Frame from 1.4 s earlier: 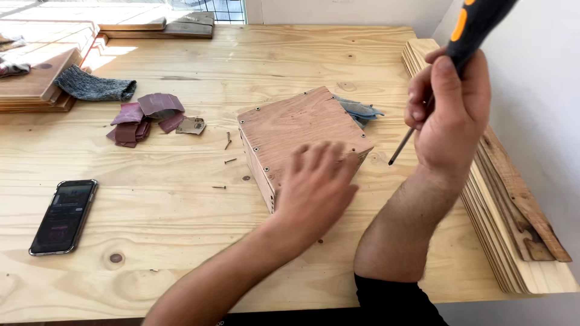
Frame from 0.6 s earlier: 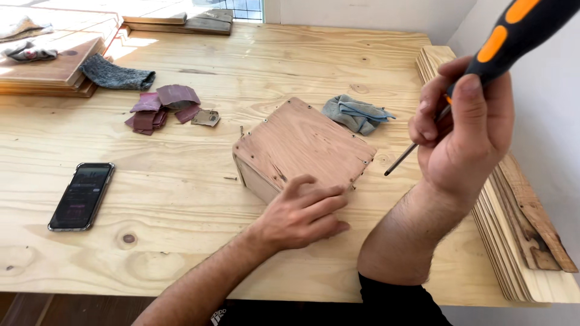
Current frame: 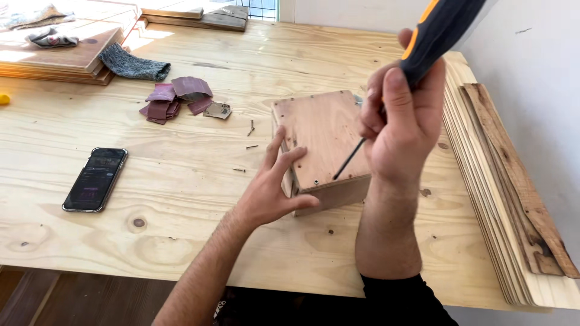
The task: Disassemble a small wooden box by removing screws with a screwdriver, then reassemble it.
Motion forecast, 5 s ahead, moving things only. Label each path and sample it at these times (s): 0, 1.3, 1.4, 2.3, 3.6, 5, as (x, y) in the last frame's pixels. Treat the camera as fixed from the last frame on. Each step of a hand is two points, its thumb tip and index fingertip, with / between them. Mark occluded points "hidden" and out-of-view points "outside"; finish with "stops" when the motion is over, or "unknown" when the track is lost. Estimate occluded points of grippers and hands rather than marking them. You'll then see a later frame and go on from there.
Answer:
black and orange screwdriver: (417, 62) (364, 74) (345, 78) (363, 68) (410, 78) (471, 70)
small wooden box: (322, 149) (317, 143) (315, 143) (314, 142) (317, 144) (334, 142)
left hand: (311, 195)/(302, 151) (327, 176)/(330, 173) (330, 177)/(320, 170) (321, 173)/(328, 176) (331, 194)/(322, 180) (257, 143)/(246, 144)
right hand: (397, 70)/(402, 36) (344, 98)/(353, 59) (348, 97)/(342, 59) (335, 98)/(353, 46) (394, 93)/(390, 51) (459, 65)/(455, 61)

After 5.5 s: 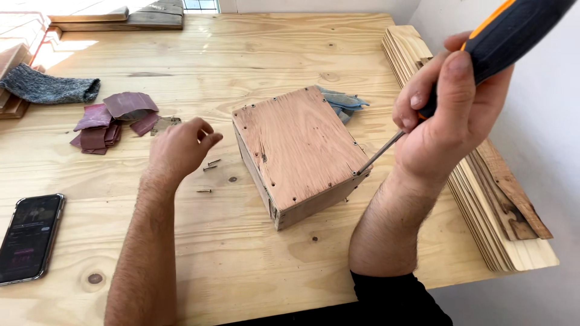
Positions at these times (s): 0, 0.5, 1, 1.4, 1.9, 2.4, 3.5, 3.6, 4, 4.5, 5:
black and orange screwdriver: (467, 68) (461, 61) (447, 69) (440, 59) (436, 72) (390, 66) (438, 62) (439, 63) (427, 68) (436, 68) (468, 85)
left hand: (220, 138)/(208, 140) (322, 157)/(320, 139) (370, 167)/(360, 169) (365, 168)/(356, 169) (377, 159)/(378, 160) (376, 158)/(354, 157) (379, 165)/(365, 152) (373, 162)/(374, 154) (373, 166)/(361, 168) (374, 177)/(352, 164) (373, 180)/(355, 169)
right hand: (459, 57)/(449, 49) (451, 49)/(442, 44) (464, 73)/(422, 61) (434, 61)/(426, 52) (468, 78)/(460, 11) (430, 68)/(454, 14) (415, 58)/(431, 41) (412, 57)/(429, 41) (398, 63)/(416, 54) (407, 64)/(427, 24) (440, 67)/(473, 23)

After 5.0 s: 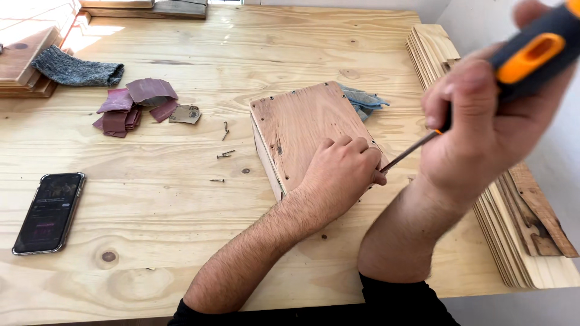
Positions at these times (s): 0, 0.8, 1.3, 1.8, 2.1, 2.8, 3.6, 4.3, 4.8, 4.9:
black and orange screwdriver: (503, 81) (526, 96) (527, 93) outside outside (534, 135) (479, 93) (462, 84) (415, 62) (409, 68)
small wooden box: (315, 147) (314, 155) (314, 155) (321, 155) (332, 167) (336, 177) (326, 154) (315, 147) stops
left hand: (387, 180)/(369, 168) (237, 94)/(235, 107) (221, 110)/(213, 118) (398, 190)/(390, 154) (394, 183)/(387, 189) (321, 224)/(305, 187) (347, 183)/(348, 182) (341, 174)/(350, 179) (336, 174)/(343, 178) (339, 176)/(339, 176)
right hand: (474, 61)/(514, 16) (515, 71)/(537, 31) (510, 70)/(535, 33) (567, 142)/outside outside (529, 127)/(558, 59) (466, 76)/(516, 28) (442, 75)/(517, 31) (398, 79)/(452, 10) (406, 79)/(438, 12)

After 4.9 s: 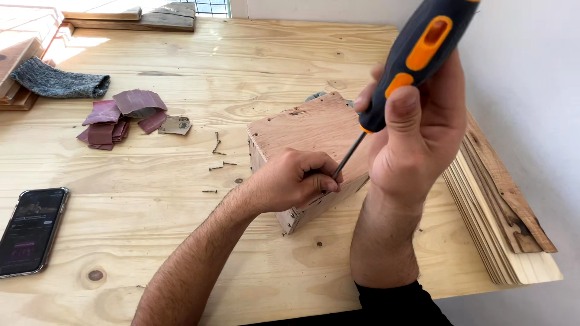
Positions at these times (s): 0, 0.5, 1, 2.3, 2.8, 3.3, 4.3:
black and orange screwdriver: (403, 81) (387, 81) (389, 82) (415, 84) (488, 112) (501, 71) (461, 61)
small metal screw: hidden hidden hidden (328, 190) hidden hidden (237, 171)
left hand: (335, 185)/(335, 185) (340, 188)/(339, 183) (332, 186)/(337, 184) (342, 202)/(324, 179) (329, 169)/(308, 163) (216, 130)/(205, 135) (352, 197)/(340, 173)
right hand: (403, 92)/(427, 30) (396, 91)/(388, 56) (376, 89)/(384, 64) (380, 77)/(431, 21) (535, 81)/(556, 34) (482, 51)/(501, 33) (445, 47)/(455, 40)

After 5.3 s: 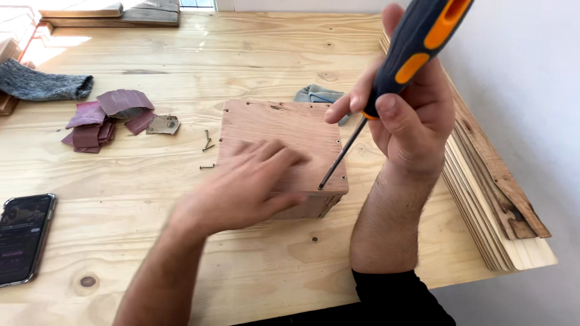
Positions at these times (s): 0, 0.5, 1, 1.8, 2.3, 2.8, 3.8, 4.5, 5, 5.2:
black and orange screwdriver: (399, 72) (365, 65) (363, 62) (368, 71) (442, 74) (400, 70) (411, 59) (423, 64) (404, 65) (397, 75)
small metal screw: (321, 187) hidden hidden (323, 185) (252, 153) (193, 126) hidden (212, 147) stops
left hand: (295, 196)/(298, 168) (345, 178)/(321, 159) (335, 180)/(337, 173) (329, 193)/(315, 183) (325, 170)/(298, 164) (202, 126)/(195, 132) (250, 116)/(243, 112) (356, 166)/(359, 172) (356, 168)/(353, 170) (358, 170)/(352, 170)
right hand: (381, 100)/(394, 19) (344, 108)/(359, 30) (342, 99)/(354, 37) (362, 86)/(367, 16) (484, 58)/outside (426, 45)/(391, 16) (378, 50)/(430, 18) (399, 57)/(411, 31) (402, 75)/(402, 39) (428, 76)/(395, 36)

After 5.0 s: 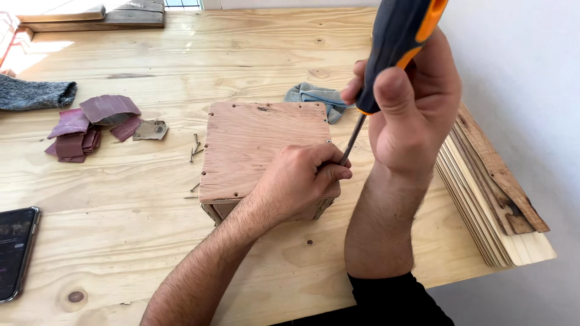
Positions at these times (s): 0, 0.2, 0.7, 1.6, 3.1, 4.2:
black and orange screwdriver: (388, 63) (382, 73) (397, 55) (404, 51) (402, 58) (411, 45)
left hand: (346, 170)/(343, 171) (348, 172)/(342, 172) (347, 170)/(353, 175) (345, 169)/(349, 173) (346, 165)/(357, 166) (350, 179)/(341, 171)
right hand: (384, 75)/(385, 35) (413, 74)/(378, 32) (382, 66)/outside (400, 56)/(405, 23) (414, 66)/(431, 3) (387, 50)/(407, 14)

